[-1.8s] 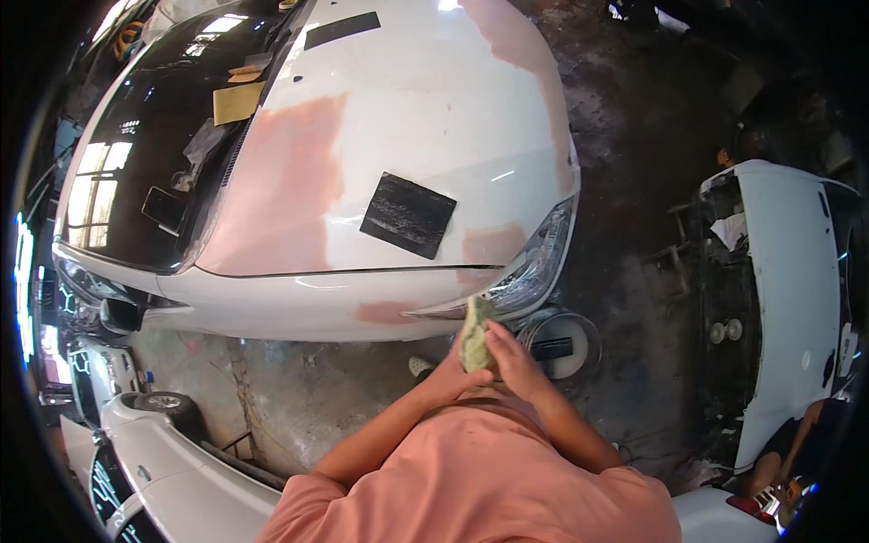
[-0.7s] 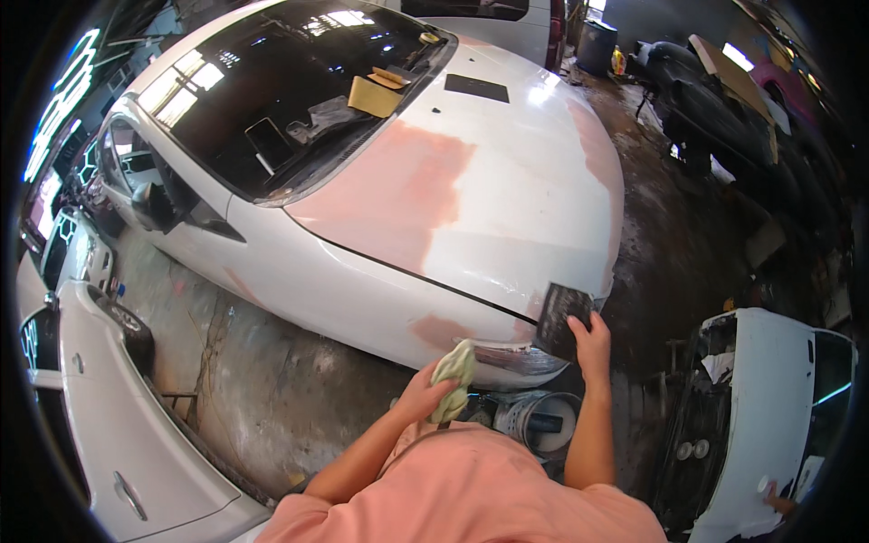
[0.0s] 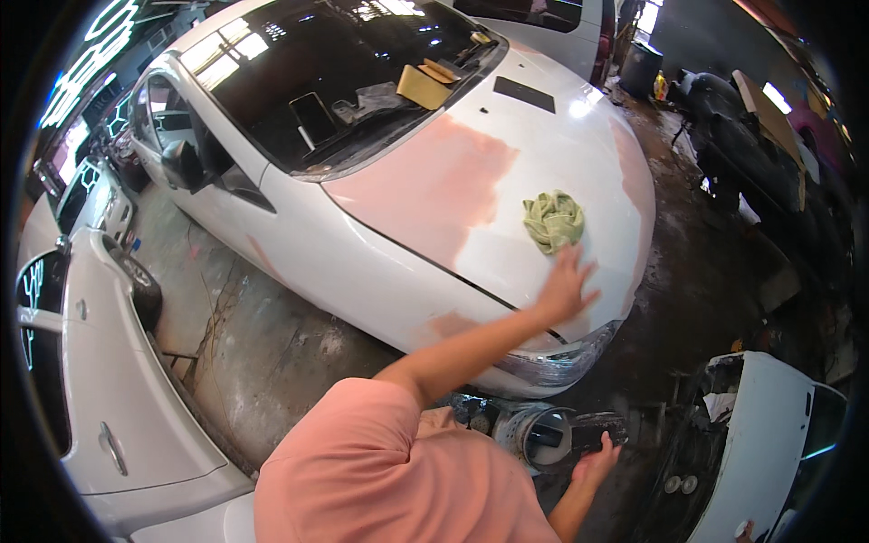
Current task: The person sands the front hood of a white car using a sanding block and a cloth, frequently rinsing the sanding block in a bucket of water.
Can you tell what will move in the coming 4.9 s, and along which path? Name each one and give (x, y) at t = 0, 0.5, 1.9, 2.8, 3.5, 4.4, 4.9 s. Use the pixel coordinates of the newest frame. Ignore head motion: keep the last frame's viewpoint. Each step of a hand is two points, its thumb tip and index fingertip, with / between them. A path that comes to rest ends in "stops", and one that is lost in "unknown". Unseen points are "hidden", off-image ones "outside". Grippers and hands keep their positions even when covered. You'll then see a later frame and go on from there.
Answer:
black sandpaper sheet: (597, 432) (515, 403) (451, 454) (455, 461) (537, 435) (589, 448) (571, 436)
long dark sanding block: (546, 436) (546, 436) (546, 436) (546, 436) (568, 452) (633, 433) (593, 426)
left hand: (594, 292)/(592, 260) (501, 387)/(509, 394) (448, 448)/(446, 445) (449, 455)/(450, 455) (530, 425)/(533, 421) (583, 426)/(576, 415) (574, 422)/(578, 431)
right hand: (606, 433)/(612, 424) (521, 421)/(525, 410) (520, 434)/(523, 440) (518, 446)/(520, 446) (579, 457)/(570, 452) (614, 452)/(618, 438) (587, 442)/(584, 434)

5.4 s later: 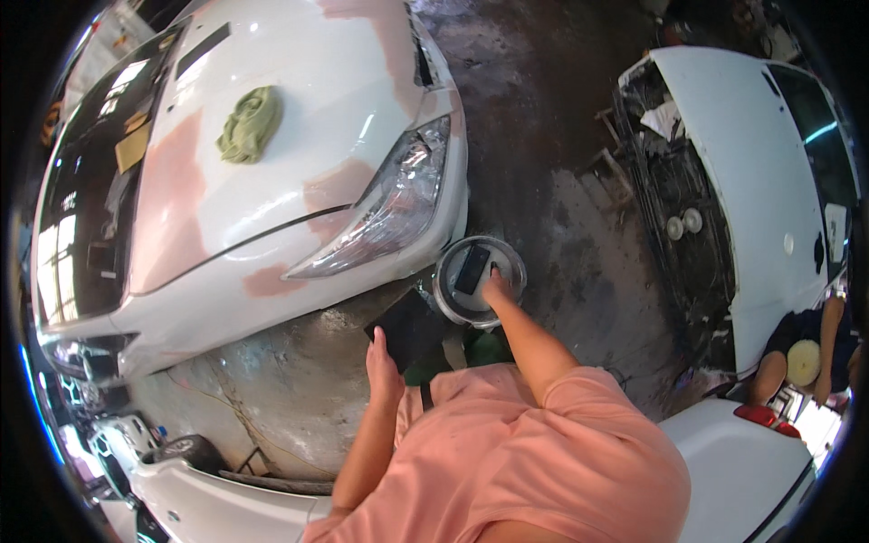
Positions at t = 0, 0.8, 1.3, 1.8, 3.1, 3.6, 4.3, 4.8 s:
green cloth: (250, 125) (250, 125) (250, 125) (250, 125) (273, 105) (467, 288) (501, 300) (312, 149)
black sandpaper sheet: (409, 330) (447, 287) (467, 262) (448, 264) (521, 332) (546, 368) (556, 373) (358, 210)
small black sanding block: hidden (472, 278) (463, 266) (447, 271) (521, 332) (546, 368) (556, 373) (358, 210)
left hand: (375, 327)/(391, 324) (418, 284)/(438, 280) (437, 271)/(456, 266) (422, 272)/(439, 265) (297, 125)/(275, 103) (457, 292)/(477, 282) (490, 308)/(500, 286) (321, 163)/(321, 129)
right hand: (488, 278)/(492, 272) (470, 298)/(483, 261) (458, 294)/(477, 247) (439, 293)/(457, 247) (512, 336)/(543, 321) (544, 372)/(554, 361) (554, 372)/(560, 368) (346, 219)/(364, 198)

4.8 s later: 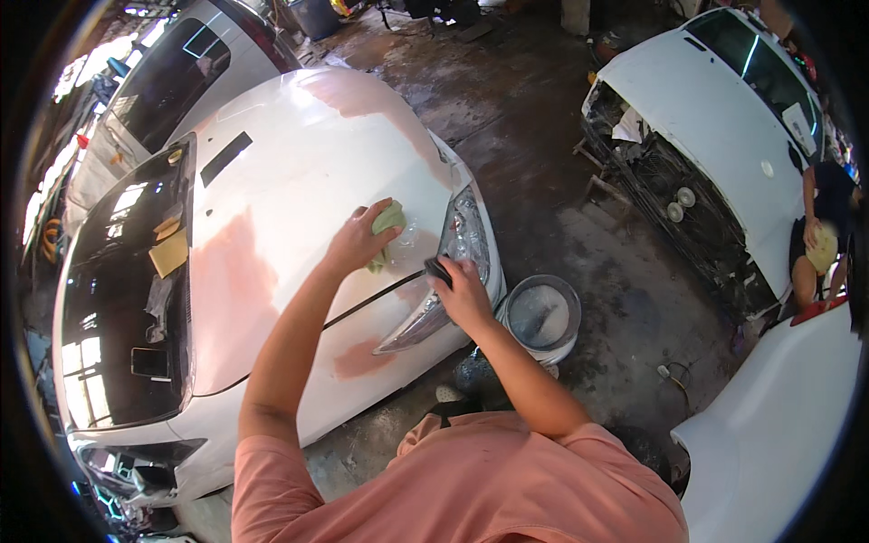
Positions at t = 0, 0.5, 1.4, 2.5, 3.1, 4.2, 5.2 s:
green cloth: (387, 223) (354, 244) (372, 222) stops
black sandpaper sheet: (439, 270) (418, 274) (435, 238) (438, 243) (426, 273) (436, 262) (410, 263)
small black sanding block: (439, 270) (418, 274) (435, 238) (438, 243) (426, 273) (436, 262) (410, 263)
left hand: (399, 233)/(389, 205) (384, 262)/(386, 243) (383, 245)/(385, 215) (383, 246)/(386, 213) (378, 248)/(381, 216) (380, 246)/(383, 215) (386, 242)/(396, 225)
right hand: (431, 280)/(440, 260) (410, 284)/(421, 266) (426, 240)/(440, 230) (427, 248)/(444, 239) (414, 275)/(430, 266) (428, 264)/(442, 255) (407, 272)/(416, 256)

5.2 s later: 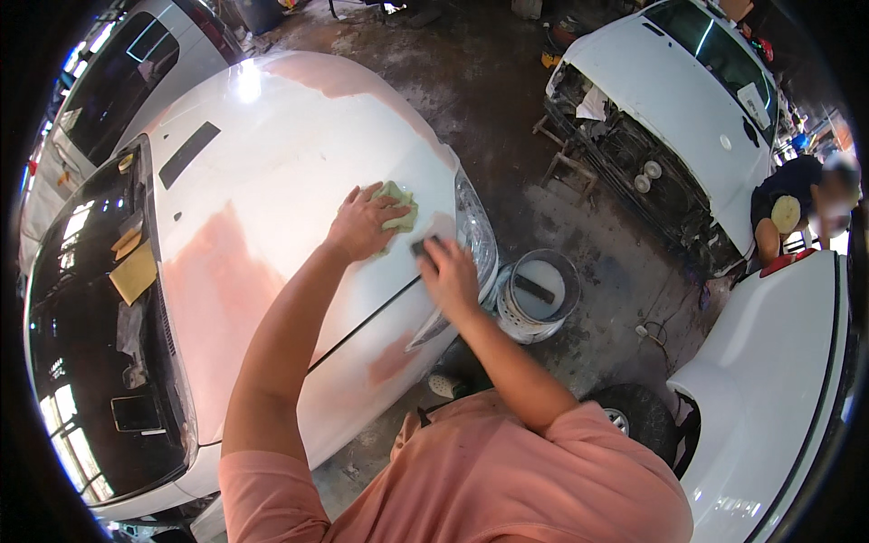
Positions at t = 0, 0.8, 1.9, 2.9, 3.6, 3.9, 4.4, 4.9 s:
green cloth: (396, 209) (389, 206) (391, 203) (388, 205) (388, 206) (390, 207) (390, 208) (399, 230)
black sandpaper sheet: (425, 250) (431, 243) (424, 224) (438, 259) (450, 261) (450, 245) (442, 240) (447, 222)
small black sanding block: (425, 250) (431, 243) (424, 224) (438, 259) (450, 261) (450, 245) (442, 240) (447, 222)
left hand: (396, 230)/(404, 211) (392, 227)/(390, 201) (391, 228)/(387, 203) (395, 229)/(387, 203) (394, 230)/(385, 204) (394, 228)/(387, 202) (393, 228)/(385, 206) (398, 245)/(402, 226)
right hand: (424, 261)/(430, 243) (433, 253)/(436, 235) (423, 237)/(429, 219) (434, 256)/(443, 245) (442, 256)/(452, 246) (445, 243)/(456, 235) (437, 244)/(445, 232) (439, 229)/(448, 220)

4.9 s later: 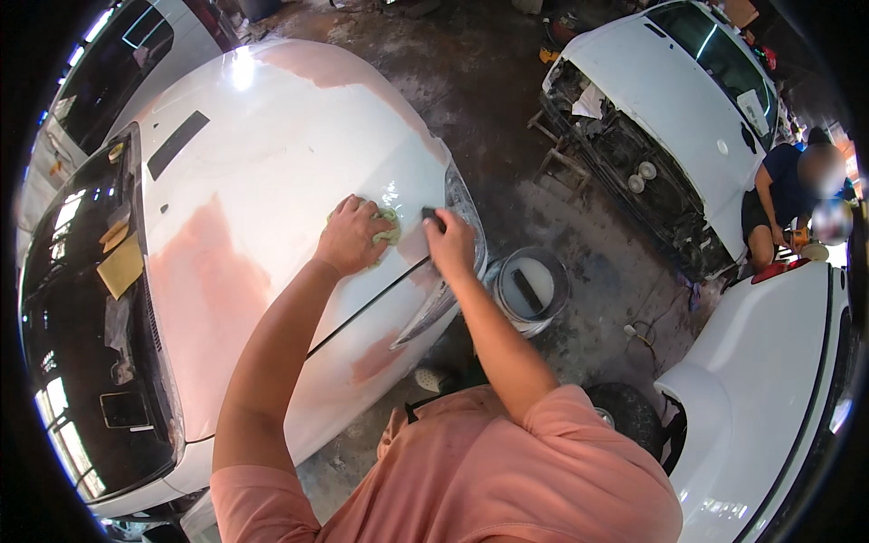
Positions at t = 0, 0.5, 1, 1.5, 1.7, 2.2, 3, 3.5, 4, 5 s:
green cloth: (384, 227) (373, 201) (378, 197) (374, 199) (376, 195) (373, 199) stops
black sandpaper sheet: (433, 219) (410, 253) (440, 218) (409, 265) (431, 220) (409, 276) (440, 214) (434, 246) (437, 232) (429, 228)
small black sanding block: (433, 219) (410, 253) (440, 218) (409, 265) (431, 220) (409, 276) (440, 214) (434, 246) (437, 232) (429, 228)
left hand: (382, 242)/(387, 223) (374, 221)/(372, 192) (376, 216)/(374, 188) (376, 218)/(373, 190) (378, 216)/(376, 188) (377, 218)/(373, 191) stops
right hand: (425, 226)/(434, 217) (411, 255)/(418, 237) (428, 232)/(435, 220) (410, 267)/(417, 247) (421, 236)/(428, 218) (414, 283)/(418, 262) (432, 225)/(443, 215) (428, 245)/(440, 234) (431, 238)/(442, 227) (424, 236)/(433, 225)

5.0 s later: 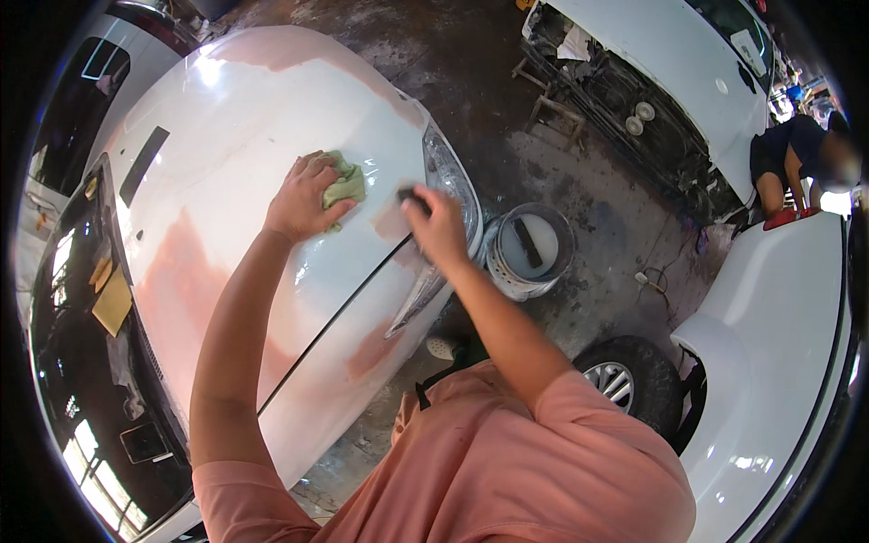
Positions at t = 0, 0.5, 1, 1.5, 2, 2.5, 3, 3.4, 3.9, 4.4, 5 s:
green cloth: (344, 183) (347, 206) (344, 218) (346, 203) stops
black sandpaper sheet: (411, 200) (406, 195) (393, 213) (392, 212) (407, 192) (397, 217) (415, 183) (408, 167) (396, 225) (414, 189) (403, 221)
small black sanding block: (411, 200) (406, 195) (393, 213) (392, 212) (407, 192) (397, 217) (415, 183) (408, 167) (396, 225) (414, 189) (403, 221)
left hand: (348, 202)/(341, 172) (347, 216)/(340, 200) (346, 231)/(342, 213) (353, 221)/(342, 199) stops
right hand: (406, 210)/(415, 196) (404, 205)/(409, 190) (398, 222)/(399, 205) (394, 223)/(395, 206) (401, 213)/(402, 197) (400, 219)/(404, 202) (410, 200)/(414, 184) (400, 188)/(408, 173) (394, 225)/(401, 203) (405, 204)/(416, 189) (401, 228)/(406, 210)

